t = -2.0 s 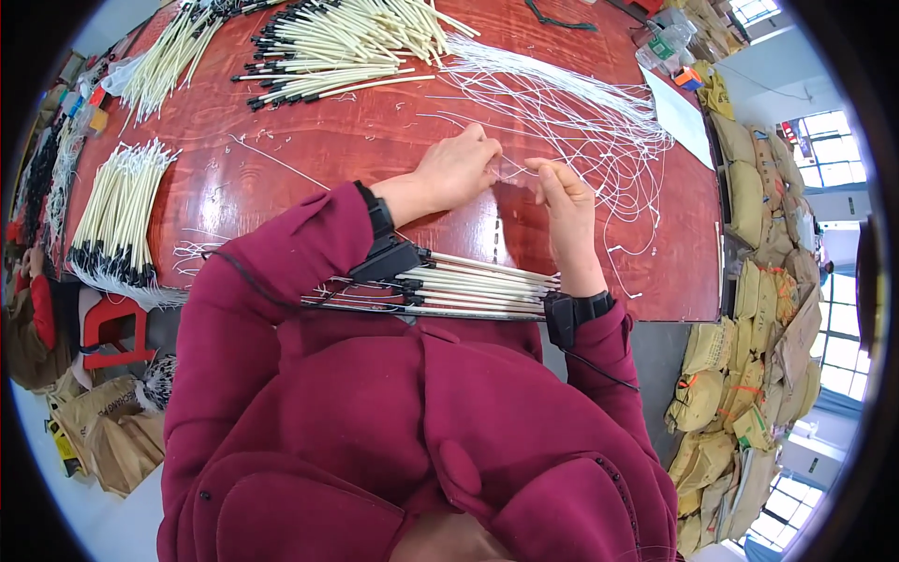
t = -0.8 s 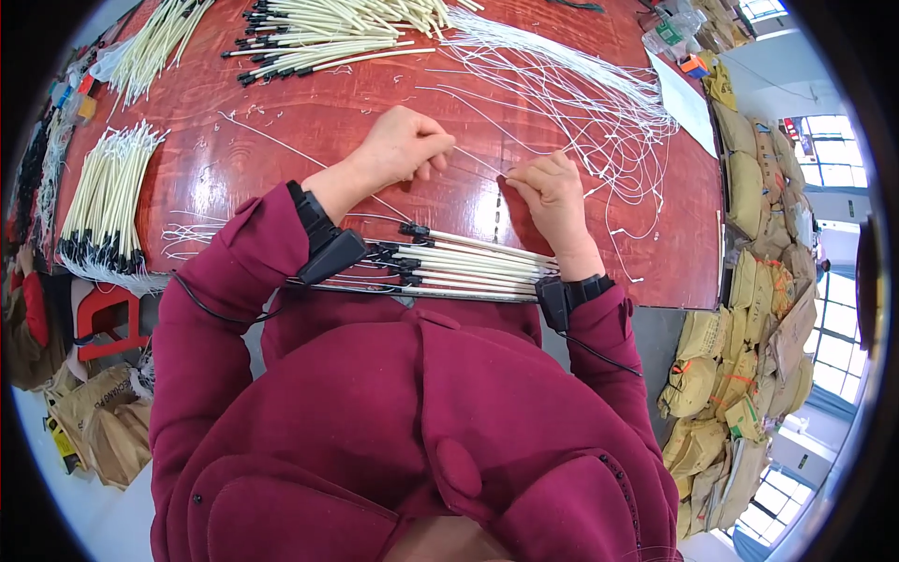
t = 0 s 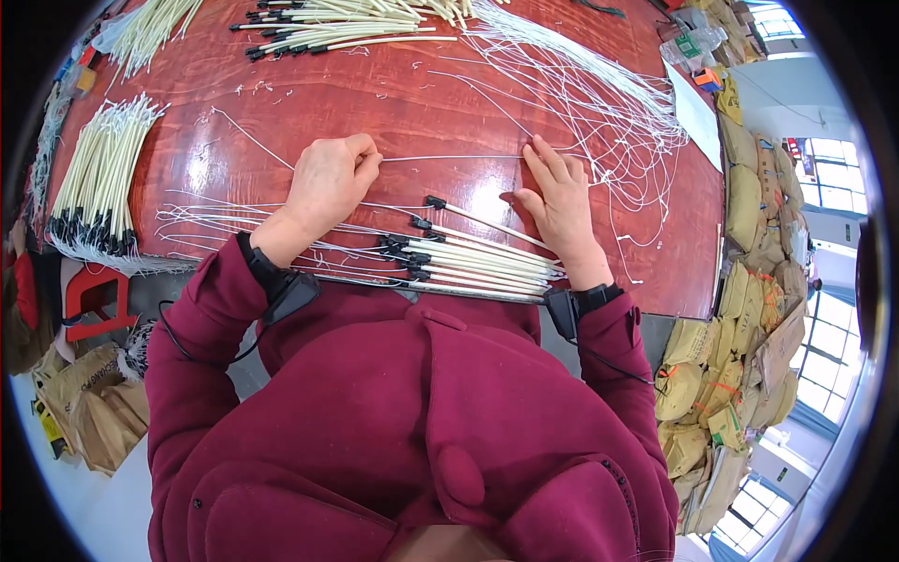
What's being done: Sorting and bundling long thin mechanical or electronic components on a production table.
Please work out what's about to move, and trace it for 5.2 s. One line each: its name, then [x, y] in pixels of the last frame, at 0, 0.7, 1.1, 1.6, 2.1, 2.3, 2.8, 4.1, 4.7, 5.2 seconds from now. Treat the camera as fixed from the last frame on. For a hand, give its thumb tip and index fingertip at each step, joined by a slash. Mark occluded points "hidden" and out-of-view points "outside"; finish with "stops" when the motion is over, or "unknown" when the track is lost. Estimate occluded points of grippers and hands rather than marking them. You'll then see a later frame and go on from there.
cream tube with black tip: [360, 42] [360, 42] [365, 42] [370, 41] [245, 149] [250, 159] [255, 163] [263, 156] stops
thin white string: [492, 156] [474, 157] [459, 154] [470, 159] [463, 153] [465, 153] [464, 148] [464, 143] [463, 138] [461, 136]
left hand: [377, 155]/[367, 159] [358, 136]/[348, 139] [397, 64]/[389, 57] [427, 40]/[427, 35] [300, 141]/[304, 133] [301, 152]/[305, 144] [304, 148]/[307, 139] [310, 137]/[312, 130] stops
right hand: [523, 189]/[533, 147] [527, 218]/[543, 167] [531, 219]/[541, 168] [527, 215]/[542, 169] [523, 212]/[542, 167] [523, 214]/[542, 168] [520, 213]/[541, 166] [512, 216]/[540, 168] stops

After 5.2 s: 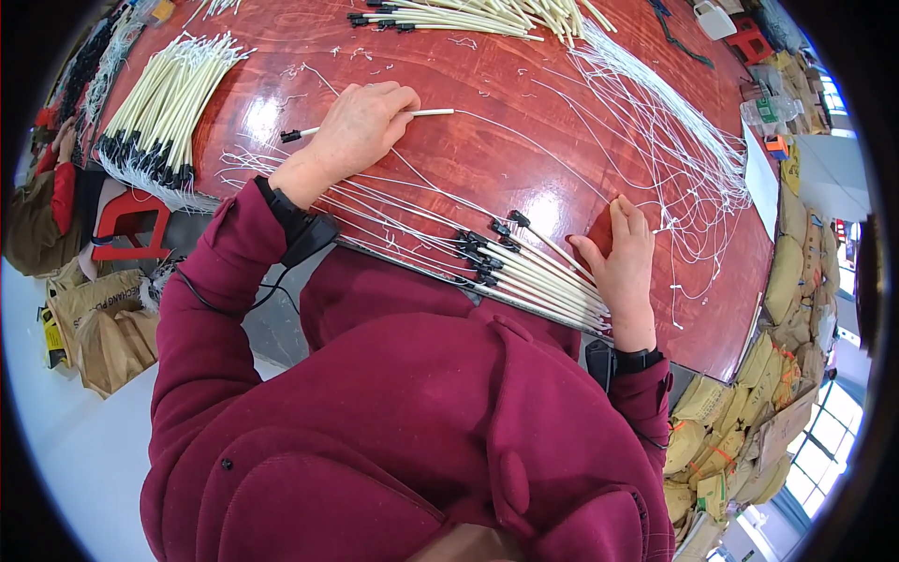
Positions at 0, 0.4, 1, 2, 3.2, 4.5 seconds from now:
cream tube with black tip: [367, 119] [372, 117] [372, 114] [376, 104] [389, 93] [517, 164]
thin white string: [548, 152] [550, 151] [549, 150] [549, 146] [554, 144] [456, 143]
left hand: [408, 111]/[410, 104] [413, 108]/[416, 102] [413, 105]/[416, 99] [414, 96]/[419, 90] [426, 93]/[434, 85] [448, 138]/[446, 125]
right hand: [578, 237]/[616, 202] [578, 237]/[617, 202] [578, 237]/[617, 201] [581, 237]/[616, 202] [583, 238]/[615, 202] [577, 192]/[581, 183]

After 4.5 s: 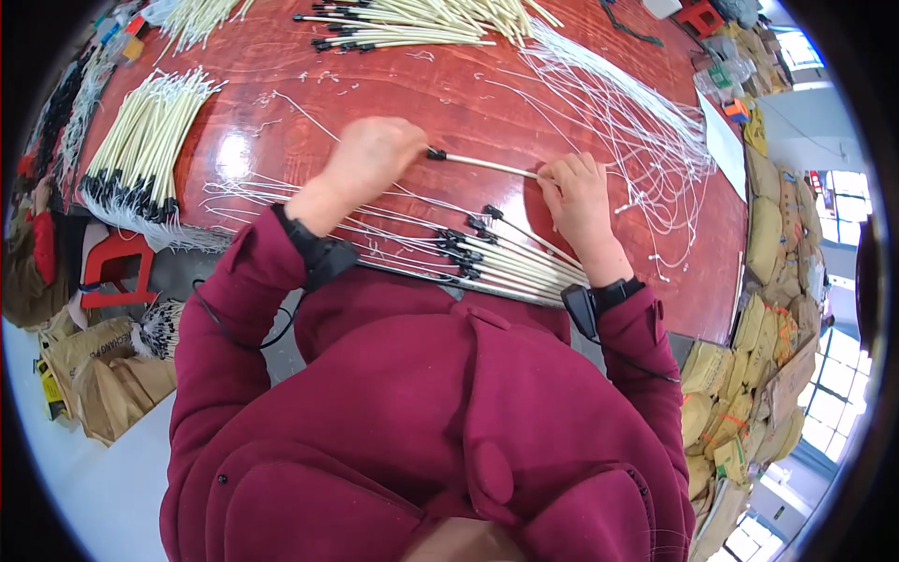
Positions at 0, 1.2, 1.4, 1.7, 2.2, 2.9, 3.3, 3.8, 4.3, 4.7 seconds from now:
cream tube with black tip: [485, 163] [531, 252] [531, 252] [531, 252] hidden hidden hidden hidden hidden hidden
cream tube with black tip: hidden hidden hidden hidden hidden [345, 22] [340, 26] [301, 141] [309, 148] [350, 132]
thin white string: [548, 118] [547, 131] [539, 138] [542, 154] [510, 173] [507, 173] [509, 174] [503, 170] [502, 171] [512, 170]
left hand: [417, 146]/[414, 134] [489, 158]/[485, 144] [486, 110]/[485, 96] [476, 118]/[472, 109] [399, 127]/[383, 124] [393, 27]/[393, 24] [390, 24]/[395, 20] [371, 134]/[372, 127] [373, 145]/[375, 139] [418, 148]/[425, 142]
right hand: [545, 182]/[548, 172] [567, 197]/[580, 163] [565, 205]/[576, 172] [570, 212]/[578, 181] [583, 225]/[587, 194] [584, 217]/[588, 193] stops

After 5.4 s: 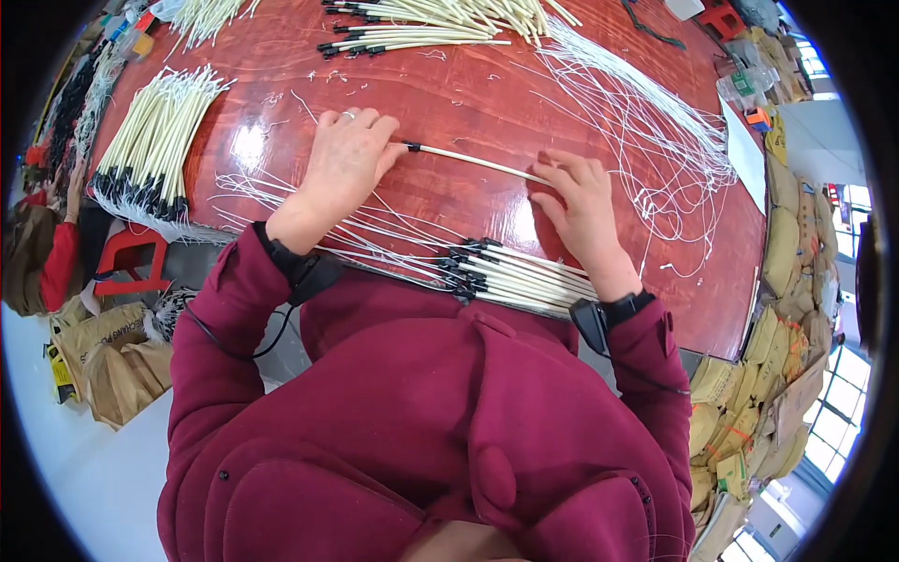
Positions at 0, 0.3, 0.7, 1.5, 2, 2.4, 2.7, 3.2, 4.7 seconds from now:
cream tube with black tip: [478, 162] [484, 169] [542, 260] [541, 260] [541, 260] [541, 260] [541, 260] hidden hidden
thin white string: [436, 144] [396, 134] [365, 192] hidden hidden hidden hidden hidden hidden
thin white string: hidden hidden hidden [601, 148] [576, 190] [553, 179] [528, 177] [514, 173] [512, 165]
left hand: [403, 152]/[395, 120] [367, 117]/[361, 114] [187, 145]/[196, 146] [571, 150]/[580, 143] [508, 156]/[503, 148] [445, 151]/[431, 148] [433, 150]/[418, 148] [431, 83]/[422, 69] unknown
right hand: [542, 194]/[545, 169] [555, 193]/[558, 189] [598, 285]/[606, 280] [590, 266]/[598, 237] [629, 257]/[638, 228] [610, 233]/[628, 189] [575, 237]/[590, 191] stops

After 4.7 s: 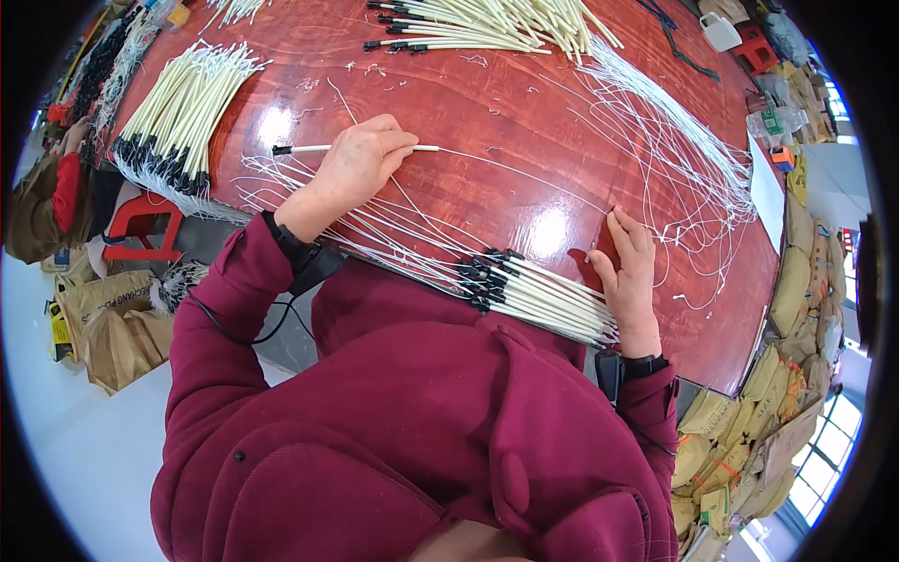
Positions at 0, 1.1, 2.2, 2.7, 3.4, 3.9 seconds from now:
cream tube with black tip: hidden [499, 173] [563, 277] stops
thin white string: [541, 180] [419, 150] [419, 212] hidden hidden hidden
thin white string: hidden hidden hidden hidden [643, 170] [611, 205]
right hand: [596, 253]/[612, 214] [570, 213]/[582, 178] [624, 273]/[640, 257] [695, 248]/[703, 252] [642, 240]/[655, 227] [609, 237]/[625, 201]

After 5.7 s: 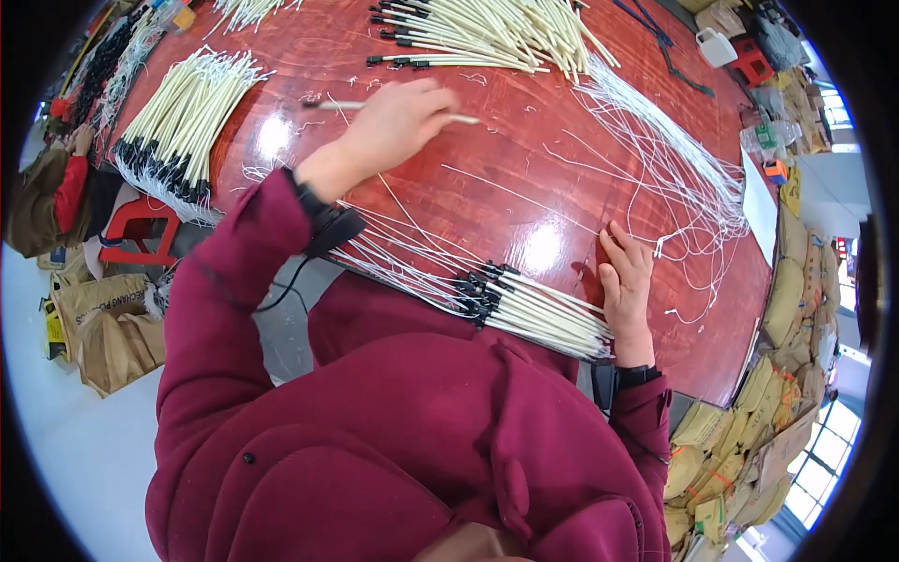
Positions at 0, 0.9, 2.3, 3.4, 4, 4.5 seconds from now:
cream tube with black tip: [393, 110] hidden [509, 185] [559, 291] stops
thin white string: [538, 204] [537, 194] [595, 220] [390, 218] hidden hidden
thin white string: hidden hidden hidden [624, 179] [628, 185] [582, 207]
right hand: [599, 266]/[603, 237] [596, 265]/[604, 234] [585, 255]/[607, 211] [605, 326]/[618, 315] [698, 277]/[709, 258] [602, 245]/[615, 206]

